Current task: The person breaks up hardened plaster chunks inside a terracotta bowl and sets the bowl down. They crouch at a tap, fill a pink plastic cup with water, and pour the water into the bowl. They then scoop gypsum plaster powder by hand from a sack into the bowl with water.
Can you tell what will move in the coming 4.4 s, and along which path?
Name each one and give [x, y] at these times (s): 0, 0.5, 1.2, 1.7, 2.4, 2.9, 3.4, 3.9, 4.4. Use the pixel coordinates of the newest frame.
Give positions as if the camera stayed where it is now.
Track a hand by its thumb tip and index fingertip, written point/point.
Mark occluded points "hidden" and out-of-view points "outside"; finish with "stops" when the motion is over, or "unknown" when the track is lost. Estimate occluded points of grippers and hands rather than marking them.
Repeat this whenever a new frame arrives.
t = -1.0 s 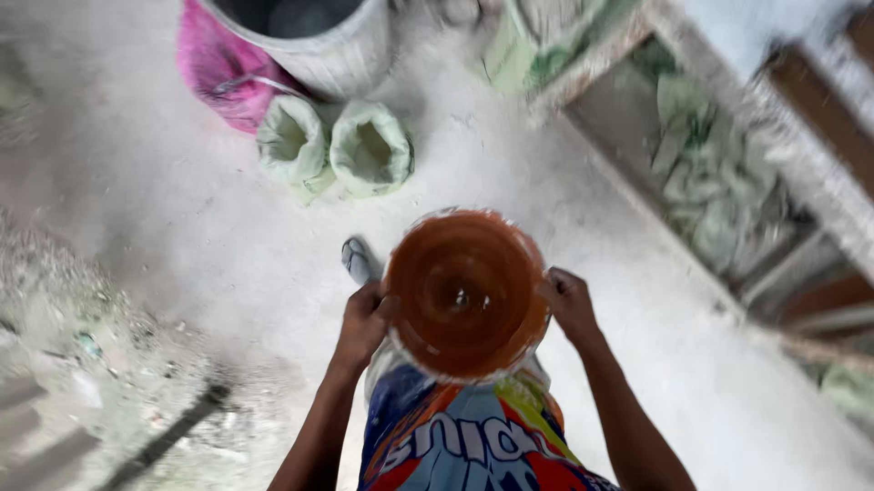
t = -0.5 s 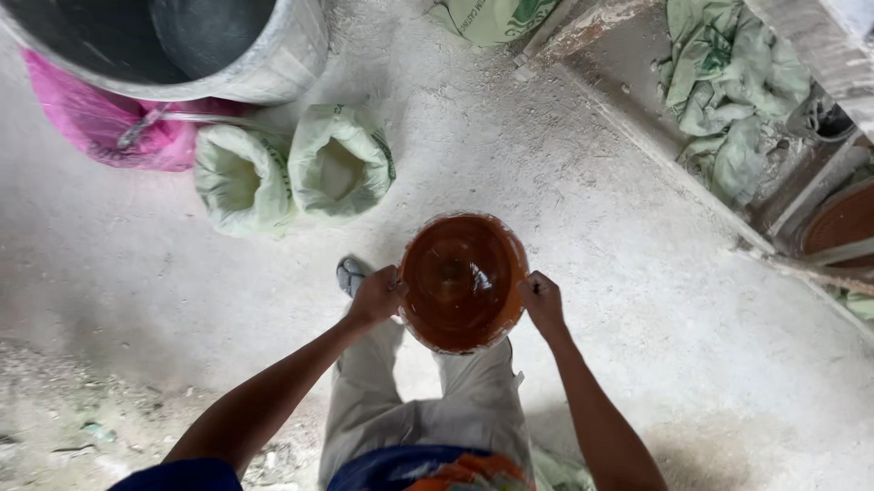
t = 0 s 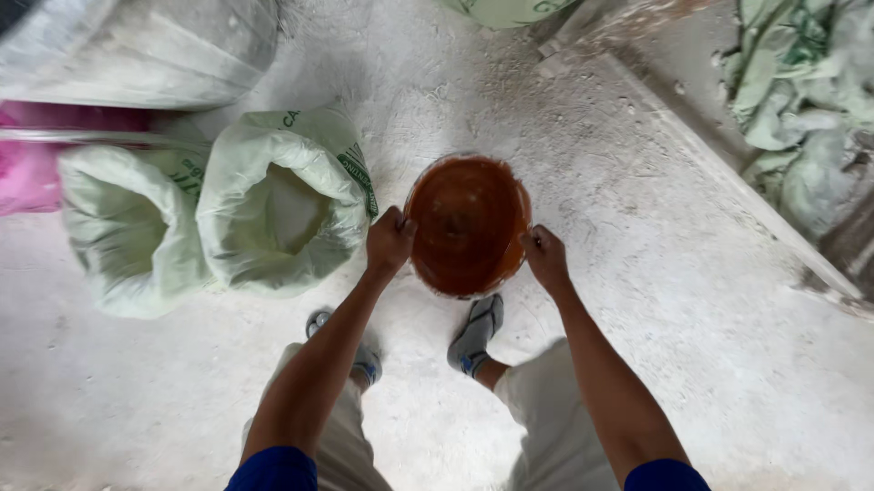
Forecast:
terracotta bowl: [467, 226] [465, 180] [456, 172] stops
small open green plaster sack: [287, 202] [287, 202] [296, 199] [283, 193] [307, 164] [311, 183] [330, 166] [327, 184] [329, 187]
left hand: [413, 214]/[400, 223] [423, 169]/[407, 164] [259, 197]/[217, 188] [227, 182]/[201, 164] [256, 196]/[263, 180] [271, 232]/[258, 235] [292, 187]/[305, 176] [302, 208]/[281, 188] [296, 202]/[291, 192]
right hand: [519, 229]/[530, 245] [505, 183]/[510, 190] [357, 145]/[378, 121] [383, 120]/[394, 95] [359, 126]/[359, 105] [340, 118]/[334, 83] [319, 94]/[328, 107] [354, 158]/[355, 160] [330, 147]/[330, 127]

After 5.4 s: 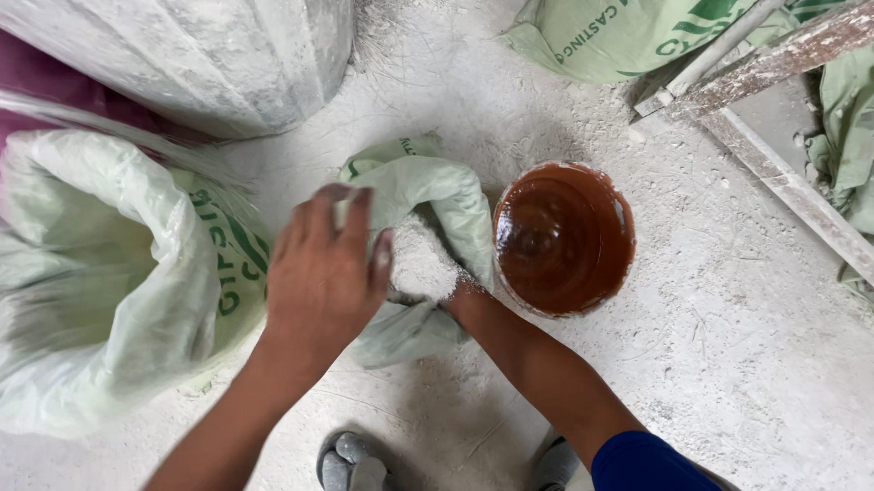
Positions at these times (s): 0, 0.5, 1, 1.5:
small open green plaster sack: [412, 248] [403, 277] [399, 254] [391, 259]
left hand: [388, 236]/[364, 194] [453, 175]/[434, 162] [409, 256]/[405, 221] [339, 299]/[318, 282]
right hand: [368, 255]/[372, 228] [478, 236]/[492, 203] [553, 213]/[573, 194] [485, 210]/[516, 168]

